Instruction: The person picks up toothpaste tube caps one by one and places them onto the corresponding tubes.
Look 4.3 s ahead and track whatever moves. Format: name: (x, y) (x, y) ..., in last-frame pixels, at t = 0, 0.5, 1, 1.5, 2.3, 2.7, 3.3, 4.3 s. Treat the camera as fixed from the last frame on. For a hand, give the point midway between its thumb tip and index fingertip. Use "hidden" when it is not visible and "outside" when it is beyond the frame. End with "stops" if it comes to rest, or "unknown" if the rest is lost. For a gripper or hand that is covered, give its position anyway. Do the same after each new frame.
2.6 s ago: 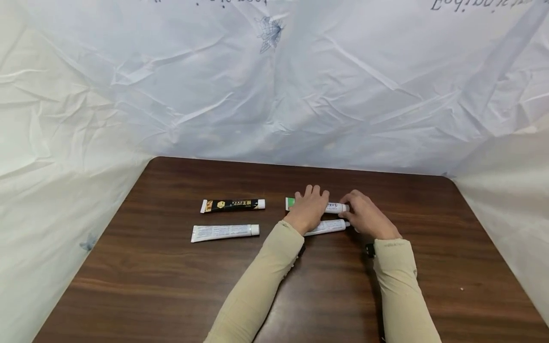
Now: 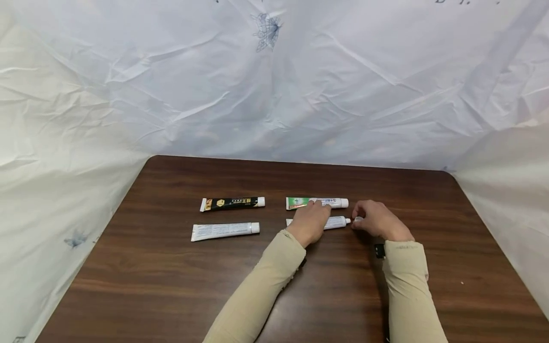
small white screw cap: (359, 220) (357, 219) (354, 218) (350, 219) stops
right hand: (356, 224) (355, 220) (349, 223) (344, 221) stops

